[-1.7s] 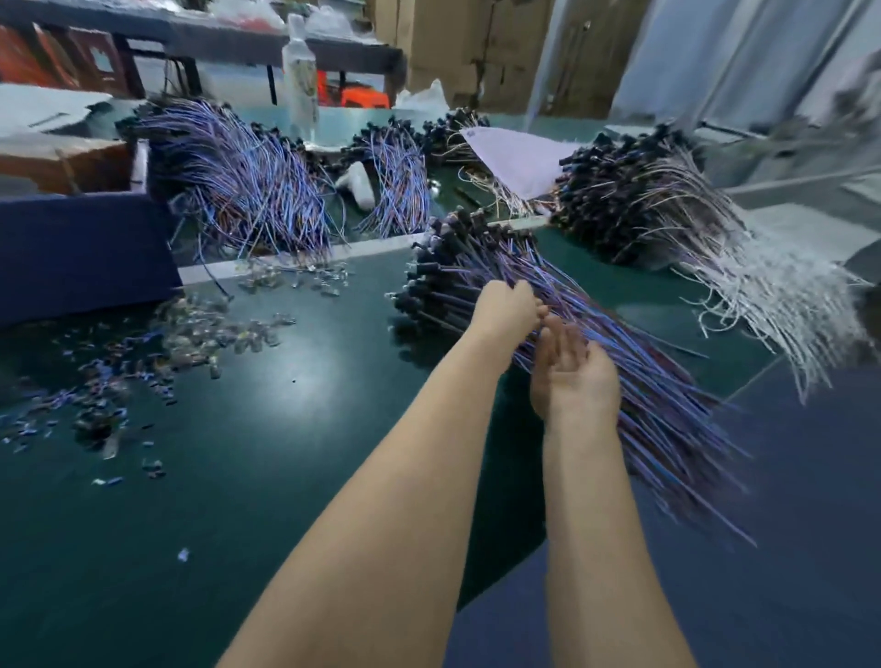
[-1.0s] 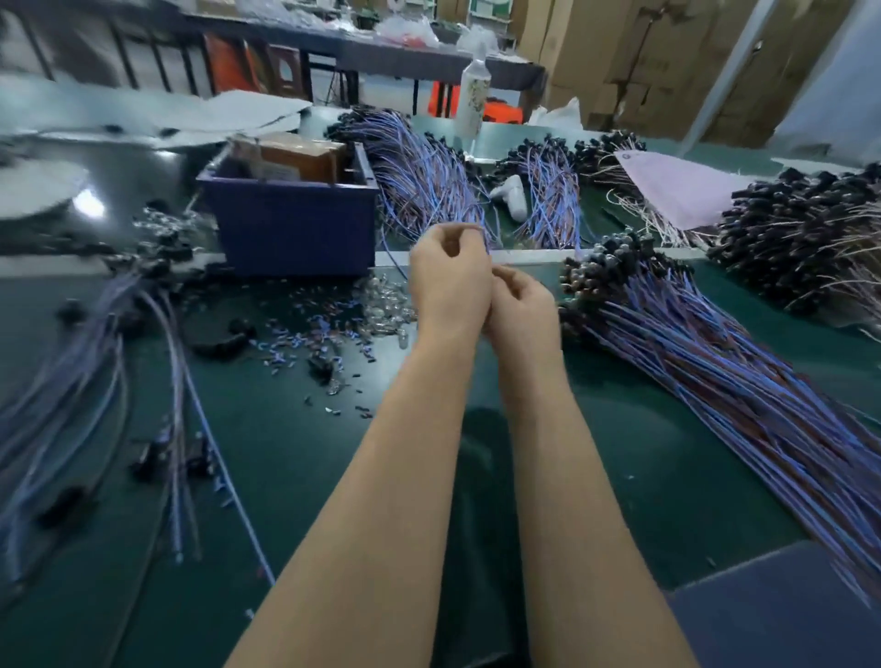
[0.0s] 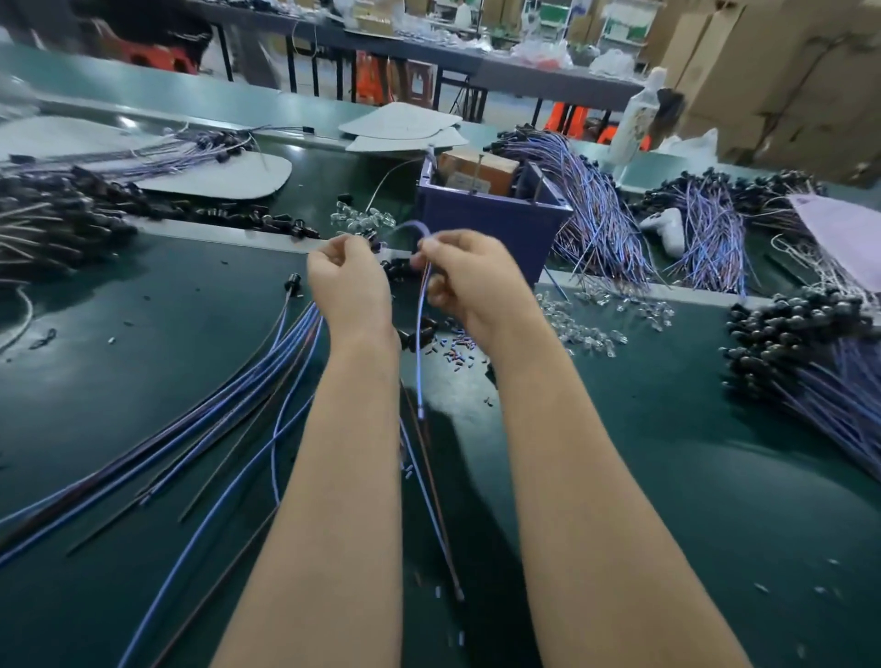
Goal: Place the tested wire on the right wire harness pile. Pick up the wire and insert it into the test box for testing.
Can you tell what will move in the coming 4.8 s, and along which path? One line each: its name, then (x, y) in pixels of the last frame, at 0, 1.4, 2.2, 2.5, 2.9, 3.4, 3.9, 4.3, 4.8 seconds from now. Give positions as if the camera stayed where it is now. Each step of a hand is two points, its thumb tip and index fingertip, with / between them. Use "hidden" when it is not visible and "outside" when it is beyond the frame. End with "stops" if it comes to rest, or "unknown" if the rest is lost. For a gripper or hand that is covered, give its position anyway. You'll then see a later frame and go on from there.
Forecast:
blue and brown wire with black lamp socket: (421, 296) (704, 326) (532, 285) (539, 323) (543, 343) (535, 349) stops
left hand: (355, 249)/(357, 243) (460, 286)/(473, 294) (458, 263)/(479, 277) (520, 292)/(535, 297) (528, 284)/(536, 292) (506, 288)/(520, 297) (515, 292)/(529, 300) stops
right hand: (424, 248)/(418, 252) (682, 313)/(679, 315) (563, 291)/(554, 285) (531, 316)/(524, 331) (562, 306)/(556, 311) (548, 319)/(545, 290) (527, 329)/(524, 308) (540, 330)/(539, 314) (551, 327)/(551, 309)

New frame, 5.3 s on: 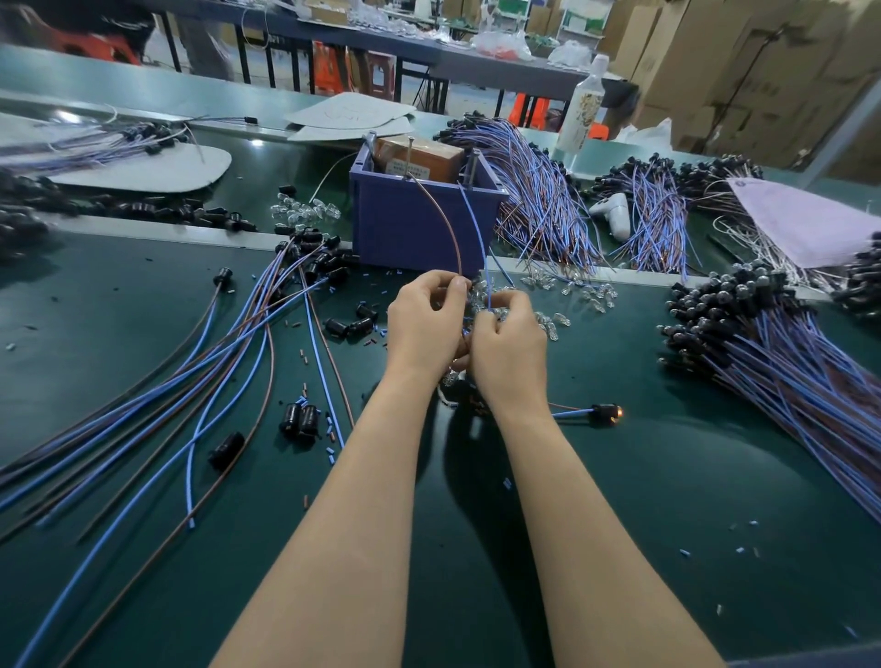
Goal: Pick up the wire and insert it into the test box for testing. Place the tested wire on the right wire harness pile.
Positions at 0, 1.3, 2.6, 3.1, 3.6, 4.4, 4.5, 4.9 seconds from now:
blue and brown wire with black lamp socket: (471, 337) outside hidden hidden hidden hidden hidden hidden
blue and brown wire with black lamp socket: hidden hidden hidden hidden (389, 279) (441, 287) (463, 289) (573, 272)
blue and brown wire with black lamp socket: hidden hidden hidden hidden hidden (472, 368) (480, 376) (594, 275)
left hand: (457, 277)/(470, 284) (843, 357)/(835, 364) (269, 232)/(273, 224) (286, 250)/(300, 258) (266, 262)/(271, 264) (423, 230)/(454, 246) (436, 228)/(465, 239) (473, 287)/(485, 318)
right hand: (484, 313)/(483, 298) outside (314, 322)/(317, 335) (340, 337)/(351, 319) (415, 273)/(418, 281) (433, 302)/(419, 319) (451, 290)/(436, 309) (622, 264)/(607, 261)

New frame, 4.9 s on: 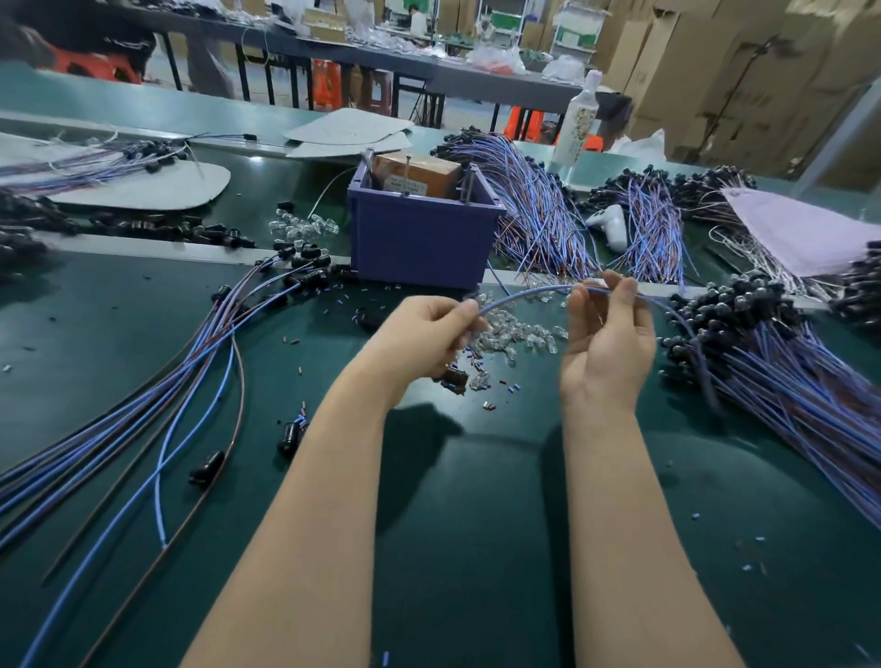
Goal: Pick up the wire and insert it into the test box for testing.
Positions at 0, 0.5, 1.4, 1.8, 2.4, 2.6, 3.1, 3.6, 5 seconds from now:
blue and brown wire with black lamp socket: (571, 287) (516, 267) (531, 348) (550, 360) (446, 331) (461, 317) (456, 337) (468, 335) (477, 385)
blue and brown wire with black lamp socket: (592, 289) (536, 275) (607, 390) (647, 407) (754, 458) stops
left hand: (471, 302)/(484, 333) (384, 278)/(390, 278) (432, 287)/(437, 319) (415, 289)/(416, 278) (323, 262)/(339, 266) (344, 265)/(361, 270) (427, 284)/(443, 294) (435, 290)/(443, 299) (421, 286)/(438, 284)
right hand: (620, 279)/(605, 276) (564, 269)/(532, 307) (477, 307)/(466, 324) (511, 296)/(496, 305) (456, 340)/(456, 338) (470, 322)/(461, 327) (453, 338)/(451, 345) (469, 312)/(459, 320) (496, 313)/(478, 299)

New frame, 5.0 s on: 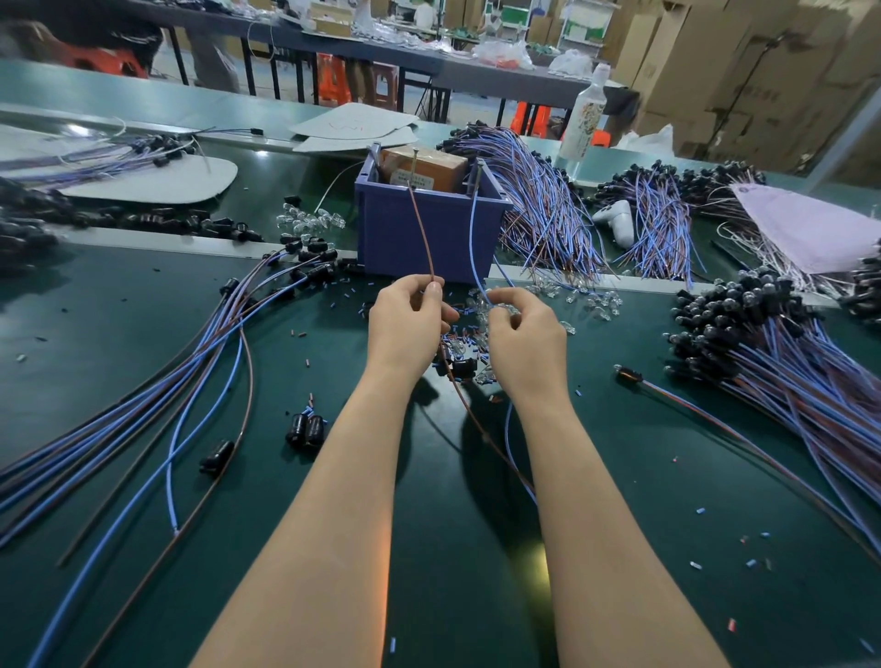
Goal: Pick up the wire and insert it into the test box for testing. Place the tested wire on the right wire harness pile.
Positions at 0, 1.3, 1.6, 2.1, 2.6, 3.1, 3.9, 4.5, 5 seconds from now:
blue and brown wire with black lamp socket: (482, 379) outside (846, 428) hidden hidden hidden hidden hidden hidden
blue and brown wire with black lamp socket: (754, 446) (754, 446) (754, 446) (748, 447) (805, 428) hidden hidden hidden hidden
blue and brown wire with black lamp socket: hidden hidden hidden hidden hidden hidden hidden (433, 253) (494, 289)
left hand: (427, 280)/(443, 278) (866, 301)/(878, 304) (814, 391)/(798, 387) (743, 427)/(750, 450) (784, 388)/(799, 403) (710, 350)/(712, 374) (234, 233)/(262, 274) (411, 249)/(427, 272) (446, 297)/(457, 302)
right hand: (501, 307)/(483, 293) outside (855, 417)/(825, 429) (775, 430)/(770, 421) (815, 416)/(811, 402) (717, 354)/(702, 352) (242, 314)/(251, 312) (495, 210)/(492, 205) (531, 276)/(524, 286)

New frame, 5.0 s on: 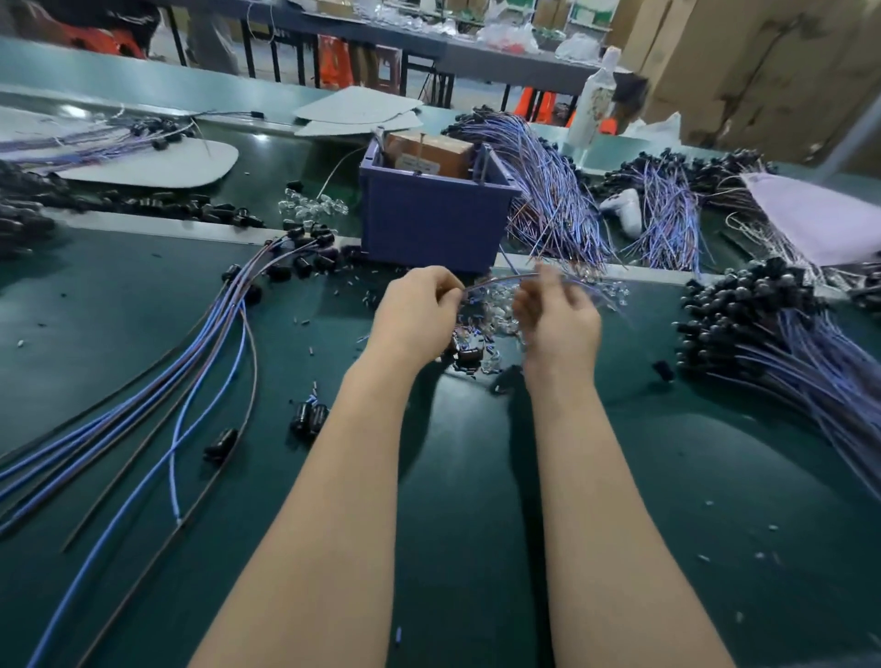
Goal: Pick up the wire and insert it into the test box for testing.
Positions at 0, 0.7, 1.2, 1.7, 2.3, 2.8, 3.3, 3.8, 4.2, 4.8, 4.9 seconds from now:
blue and brown wire with black lamp socket: (502, 278) (643, 315) (516, 303) (475, 316) (473, 336) stops
left hand: (454, 286)/(464, 291) (374, 273)/(389, 283) (452, 270)/(466, 277) (450, 267)/(462, 278) (432, 261)/(450, 270) (433, 271)/(438, 249) (449, 275)/(453, 280) (452, 278)/(465, 278) (455, 280)/(468, 281) stops
right hand: (540, 266)/(533, 276) (605, 285)/(599, 290) (481, 283)/(467, 315) (470, 284)/(457, 294) (491, 286)/(486, 268) (480, 294)/(477, 263) (487, 295)/(486, 273) (483, 294)/(480, 268) (491, 292)/(483, 264) stops

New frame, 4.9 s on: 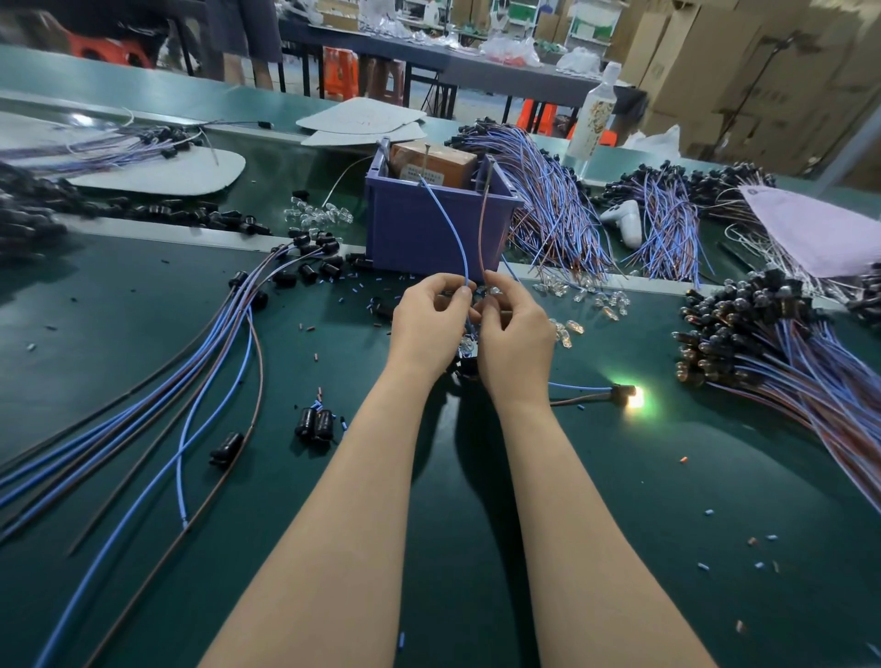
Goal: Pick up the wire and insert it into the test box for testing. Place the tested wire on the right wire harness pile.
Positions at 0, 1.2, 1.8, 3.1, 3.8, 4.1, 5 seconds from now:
blue and brown wire with black lamp socket: (476, 337) outside (857, 398) hidden hidden hidden hidden
bunch of blue and brown wires with black sockets: hidden hidden hidden (243, 277) (346, 296) (451, 332) (412, 341)
left hand: (464, 289)/(475, 286) (845, 287)/(872, 336) (820, 359)/(816, 384) (191, 246)/(199, 247) (429, 157)/(434, 182) (514, 289)/(516, 306) (482, 292)/(495, 298)
right hand: (493, 297)/(486, 270) outside outside/(864, 406) (254, 292)/(234, 298) (451, 173)/(488, 153) (570, 277)/(572, 278) (559, 295)/(550, 320)

